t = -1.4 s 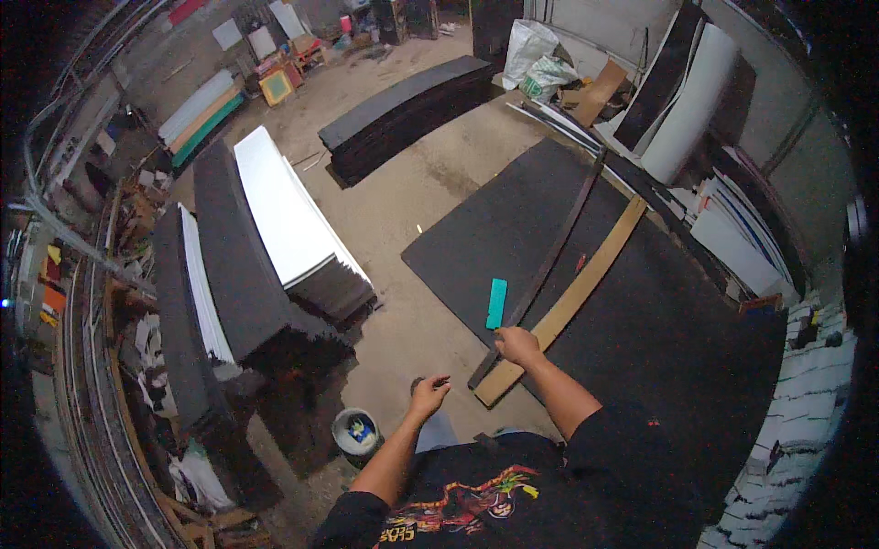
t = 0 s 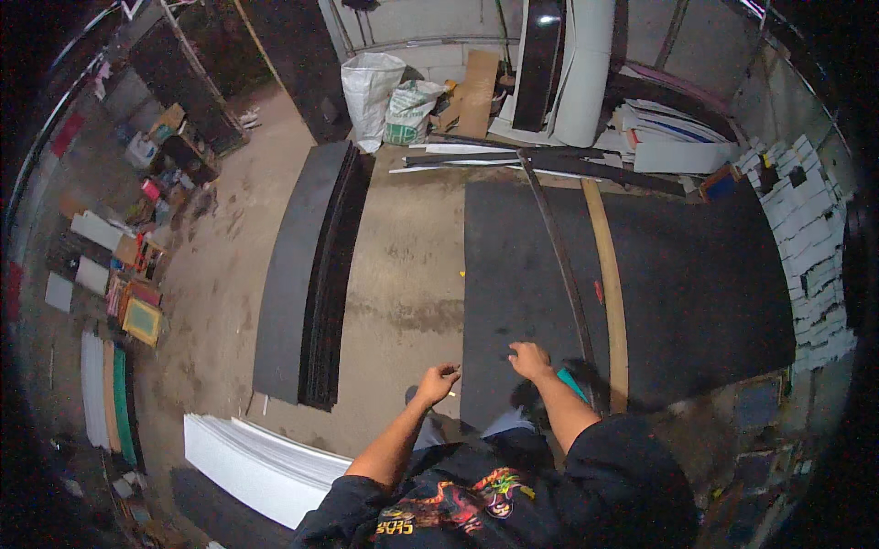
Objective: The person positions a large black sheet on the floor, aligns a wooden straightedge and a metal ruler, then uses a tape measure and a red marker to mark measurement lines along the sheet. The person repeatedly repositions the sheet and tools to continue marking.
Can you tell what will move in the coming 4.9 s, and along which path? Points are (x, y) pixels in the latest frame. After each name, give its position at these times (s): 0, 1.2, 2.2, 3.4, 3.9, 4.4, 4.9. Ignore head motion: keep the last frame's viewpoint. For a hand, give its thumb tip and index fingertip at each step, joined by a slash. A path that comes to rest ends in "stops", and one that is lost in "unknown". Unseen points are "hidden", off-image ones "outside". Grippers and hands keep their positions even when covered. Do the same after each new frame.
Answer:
left hand: (459, 374)/(456, 366) (448, 253)/(454, 253) (457, 257)/(478, 260) (495, 274)/(521, 262) (510, 273)/(527, 272) (593, 271)/(618, 273) (575, 252)/(597, 251)
right hand: (511, 359)/(511, 345) (483, 263)/(493, 265) (459, 316)/(474, 314) (547, 300)/(559, 307) (547, 302)/(557, 310) (541, 302)/(551, 310) (550, 298)/(561, 306)

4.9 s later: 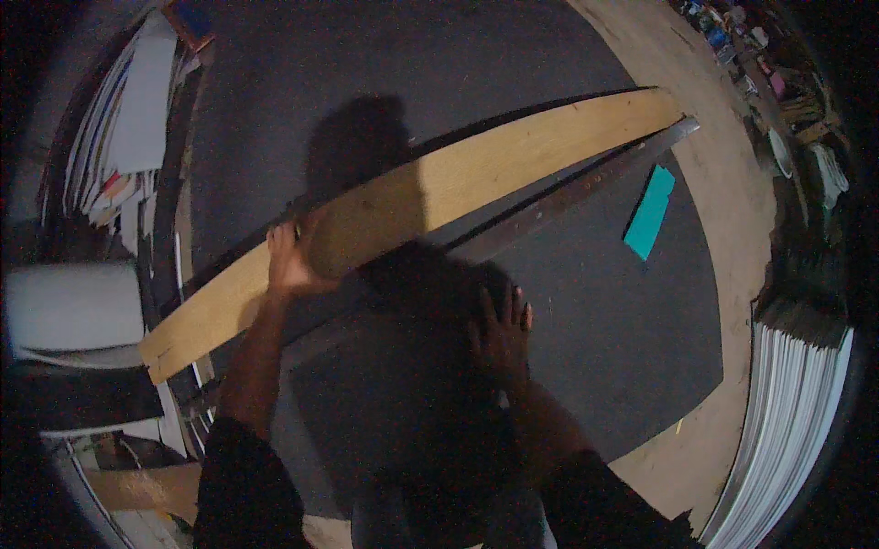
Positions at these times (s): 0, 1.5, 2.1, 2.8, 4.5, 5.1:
long wooden plank: (412, 196) (504, 474) (486, 505) (516, 518) (582, 453) (739, 390)
left hand: (332, 279)/(314, 216) (448, 506)/(438, 483) (484, 526)/(477, 505) (429, 512)/(431, 491) (434, 514)/(448, 503) (435, 511)/(453, 501)
right hand: (473, 323)/(487, 289) (556, 469)/(546, 453) (564, 477)/(558, 457) (514, 524)/(500, 514) (612, 450)/(631, 443) (618, 449)/(635, 437)

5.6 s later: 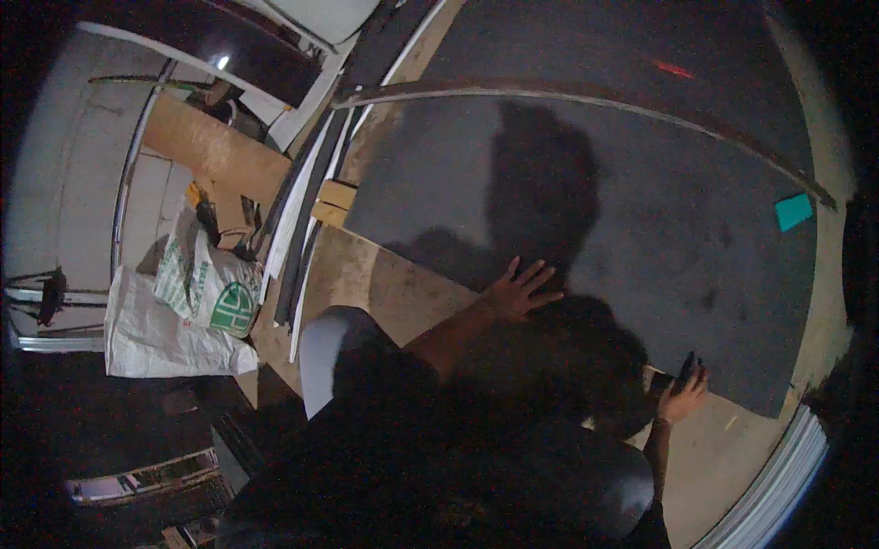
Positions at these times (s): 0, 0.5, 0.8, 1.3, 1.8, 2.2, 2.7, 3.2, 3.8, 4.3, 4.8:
long dark metal straightedge: (604, 96) (604, 96) (604, 96) (597, 115) (591, 134) (605, 180) (625, 281) (615, 305) (578, 324) (567, 314) (559, 305)
left hand: (530, 323)/(561, 294) (535, 318)/(553, 277) (539, 291)/(527, 217) (533, 302)/(531, 229) (535, 303)/(531, 228) (530, 299)/(527, 224) (528, 276)/(526, 228) (511, 290)/(520, 258) (532, 313)/(552, 282) (543, 314)/(559, 283) (544, 323)/(561, 288)
right hand: (676, 373)/(700, 363) (645, 353)/(659, 330) (640, 251)/(658, 219) (623, 128)/(636, 92) (625, 135)/(622, 102) (609, 179)/(605, 144) (597, 289)/(605, 256) (601, 304)/(599, 280) (567, 318)/(573, 285) (636, 334)/(643, 321) (635, 345)/(648, 324)

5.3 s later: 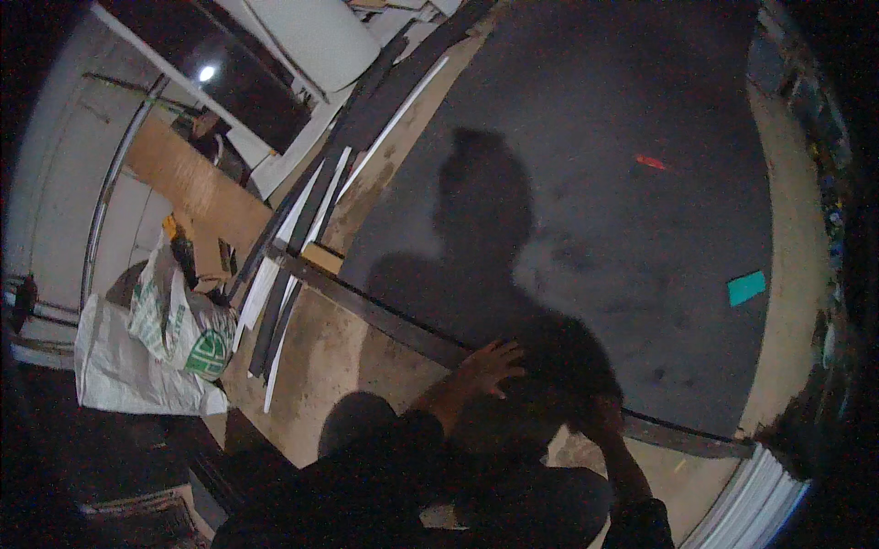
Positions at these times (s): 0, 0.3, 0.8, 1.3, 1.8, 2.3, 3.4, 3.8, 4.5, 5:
green-handled broom: (137, 91) (137, 91) (137, 91) (137, 91) (137, 91) (129, 100) (151, 120) (392, 263) (526, 298) (240, 194)
left hand: (503, 398)/(523, 369) (533, 409)/(524, 378) (288, 369)/(301, 358) (122, 174)/(134, 180) (108, 114)/(111, 117) (104, 95)/(106, 94) (53, 292)/(65, 270) (235, 437)/(245, 474) (223, 384)/(259, 399) (216, 280)/(230, 298)
right hand: (576, 417)/(592, 394) (569, 412)/(585, 391) (309, 408)/(335, 369) (145, 191)/(158, 173) (127, 111)/(134, 109) (121, 102)/(125, 101) (95, 207)/(120, 194) (298, 349)/(345, 349) (457, 327)/(464, 330) (190, 272)/(200, 275)

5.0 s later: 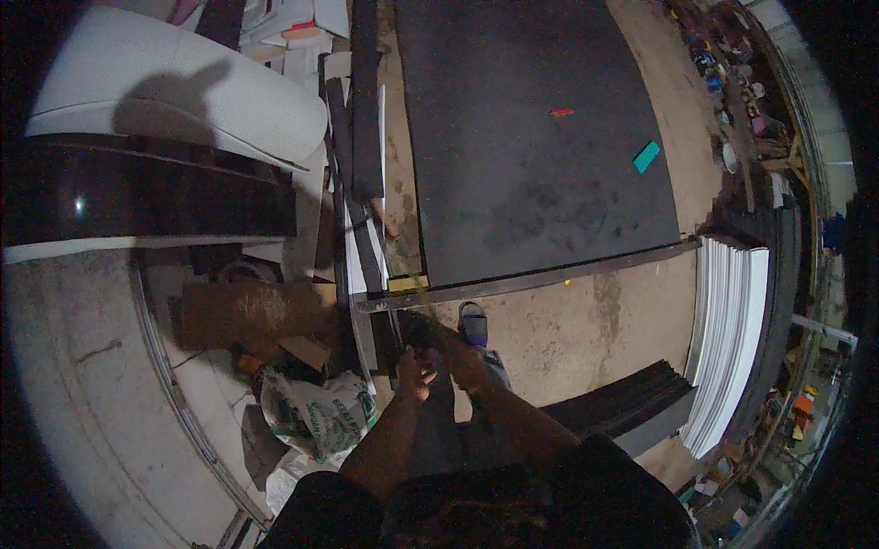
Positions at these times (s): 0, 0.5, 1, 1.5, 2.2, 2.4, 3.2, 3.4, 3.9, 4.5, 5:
green-handled broom: (415, 288) (571, 210) (422, 233) (487, 229) (426, 262) (472, 222) (523, 170) (455, 168) (500, 117) (483, 128) (521, 111)
left hand: (415, 348)/(425, 350) (449, 320)/(461, 322) (438, 318)/(449, 322) (420, 308)/(429, 310) (414, 314)/(422, 318) (417, 303)/(426, 309) (431, 250)/(435, 250) (433, 228)/(441, 233) (425, 226)/(432, 233) (413, 217)/(425, 222) (455, 163)/(462, 171)
right hand: (439, 351)/(438, 347) (553, 231)/(552, 232) (438, 287)/(439, 276) (466, 271)/(470, 272) (444, 328)/(447, 315) (479, 309)/(481, 291) (490, 214)/(491, 217) (441, 230)/(442, 233) (493, 153)/(496, 156) (469, 185)/(474, 180) (524, 177)/(528, 171)

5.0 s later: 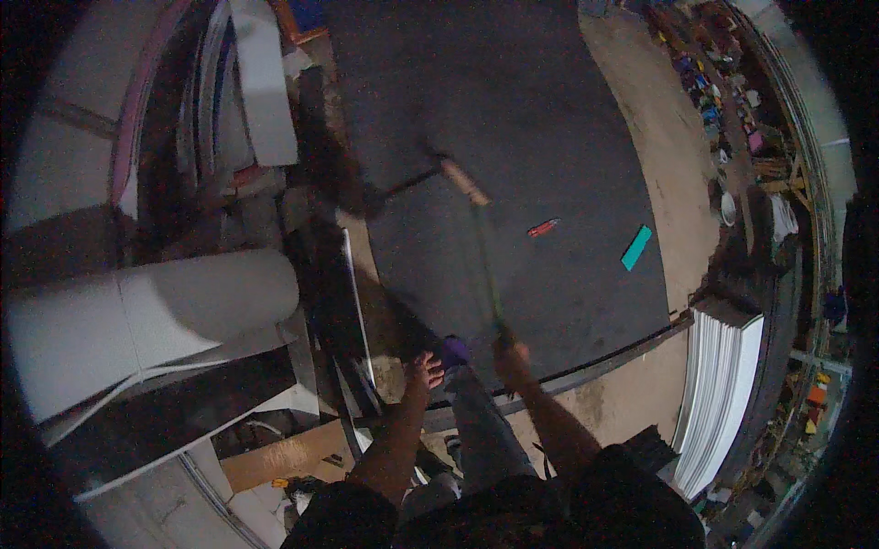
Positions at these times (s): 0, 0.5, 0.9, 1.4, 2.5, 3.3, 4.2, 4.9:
green-handled broom: (489, 274) (413, 291) (486, 249) (492, 280) (442, 285) (584, 258) (561, 180) (541, 179)
left hand: (422, 358)/(431, 356) (414, 352)/(420, 352) (402, 356)/(409, 356) (416, 357)/(419, 358) (403, 339)/(409, 340) (514, 215)/(510, 223) (526, 111)/(518, 115) (510, 109)/(501, 111)
right hand: (492, 353)/(497, 341) (430, 340)/(431, 331) (490, 312)/(491, 301) (485, 355)/(487, 348) (488, 373)/(483, 362) (550, 230)/(548, 234) (512, 139)/(521, 165) (482, 140)/(495, 164)

